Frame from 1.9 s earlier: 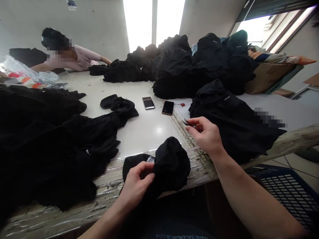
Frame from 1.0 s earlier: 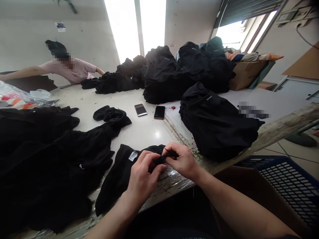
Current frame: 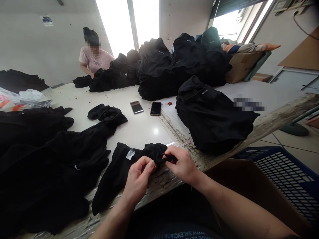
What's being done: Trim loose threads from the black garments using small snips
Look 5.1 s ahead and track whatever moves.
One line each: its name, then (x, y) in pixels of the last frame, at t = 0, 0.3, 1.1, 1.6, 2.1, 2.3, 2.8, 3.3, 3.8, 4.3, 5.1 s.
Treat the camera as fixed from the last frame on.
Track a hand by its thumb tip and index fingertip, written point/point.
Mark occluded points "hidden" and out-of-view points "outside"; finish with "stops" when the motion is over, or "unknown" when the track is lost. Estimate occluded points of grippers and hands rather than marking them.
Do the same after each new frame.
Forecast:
black garment with white label: (124, 170) (123, 170) (126, 171) (124, 171) (130, 177) (134, 175) (139, 144) (141, 147) (141, 146) (151, 160) (146, 156)
small thread snips: (170, 158) (171, 153) (168, 151) (163, 165) (159, 170) (157, 171) (164, 146) (150, 177) (154, 177) (171, 192) (150, 175)
left hand: (154, 160)/(154, 170) (150, 159)/(153, 166) (149, 153)/(153, 159) (150, 153)/(153, 157) (67, 174)/(61, 165) (103, 183)/(100, 184) (132, 163)/(136, 164) (139, 172)/(140, 170) (145, 171)/(151, 175) (133, 160)/(134, 160) (141, 172)/(144, 172)
right hand: (165, 161)/(167, 162) (167, 157)/(164, 152) (164, 155)/(162, 146) (162, 168)/(158, 166) (161, 171)/(156, 157) (157, 171)/(151, 173) (161, 149)/(158, 141) (152, 179)/(147, 175) (153, 178)/(149, 175) (175, 197)/(166, 194) (154, 173)/(150, 174)

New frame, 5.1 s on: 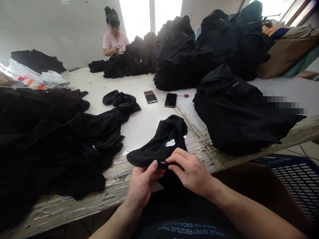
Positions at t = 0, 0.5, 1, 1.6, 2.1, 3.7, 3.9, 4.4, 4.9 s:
black garment with white label: (163, 146) (166, 155) (164, 144) (163, 144) (164, 144) (165, 155) (161, 153) (154, 143) (155, 129)
small thread snips: (167, 165) (180, 153) (179, 162) (182, 156) (172, 164) hidden hidden hidden hidden
left hand: (159, 161)/(161, 161) (143, 154)/(141, 146) (169, 168)/(168, 168) (167, 166)/(165, 167) (171, 169)/(169, 170) (159, 175)/(161, 175) (128, 156)/(131, 152) (97, 136)/(98, 133) (155, 190)/(164, 189)
right hand: (172, 163)/(167, 164) (169, 160)/(171, 162) (173, 161)/(170, 160) (177, 159)/(173, 152) (173, 164)/(168, 162) (169, 130)/(172, 128) (181, 113)/(181, 116) (226, 109)/(210, 102) (199, 107)/(201, 107)

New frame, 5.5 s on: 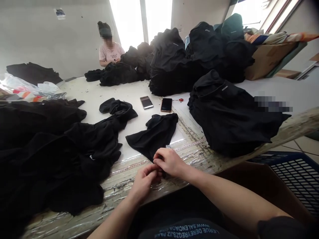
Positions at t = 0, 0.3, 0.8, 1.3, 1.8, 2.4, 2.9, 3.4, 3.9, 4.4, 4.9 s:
black garment with white label: (156, 136) (158, 142) (159, 146) (159, 146) (159, 147) stops
small thread snips: hidden (177, 182) (178, 181) (178, 173) (177, 175) (169, 169) (155, 170) (160, 171) (159, 174) (163, 175) (163, 175)
left hand: (161, 169)/(162, 166) (149, 156)/(150, 157) (162, 171)/(160, 173) (165, 173)/(163, 177) (156, 164)/(159, 172) (137, 163)/(139, 162) (146, 169)/(145, 164) (149, 172)/(150, 170) (151, 175)/(151, 172) (153, 178)/(153, 174) (153, 178)/(153, 175)
right hand: (156, 160)/(157, 161) (170, 181)/(169, 184) (172, 190)/(170, 179) (173, 174)/(173, 176) (170, 176)/(169, 177) (168, 174)/(164, 169) (156, 173)/(153, 171) (156, 176)/(154, 172) (157, 177)/(153, 175) (158, 178)/(155, 177) (159, 177)/(158, 178)

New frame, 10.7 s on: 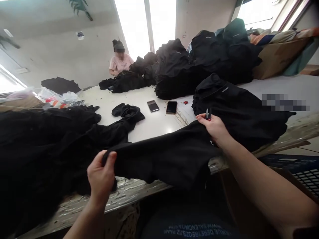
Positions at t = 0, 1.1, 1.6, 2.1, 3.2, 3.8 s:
black garment with white label: (167, 157) (161, 151) (160, 90) (169, 163) (166, 159) (166, 155)
small thread snips: (208, 116) hidden (207, 91) hidden (173, 147) (173, 146)
left hand: (118, 152)/(115, 154) (118, 152)/(119, 153) (107, 111)/(102, 111) (138, 144)/(138, 146) (141, 154)/(141, 158) (135, 151)/(133, 153)
right hand: (197, 116)/(197, 118) (197, 145)/(194, 139) (197, 94)/(199, 95) (175, 142)/(173, 142) (174, 147)/(170, 143) (174, 145)/(171, 142)

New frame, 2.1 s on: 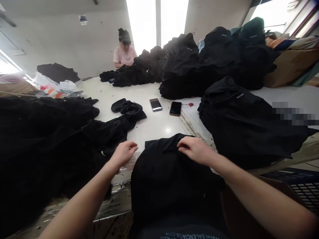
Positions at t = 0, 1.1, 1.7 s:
black garment with white label: (172, 173) (169, 166) (169, 163)
left hand: (139, 147)/(138, 149) (142, 159)/(140, 162) (135, 156)/(132, 157)

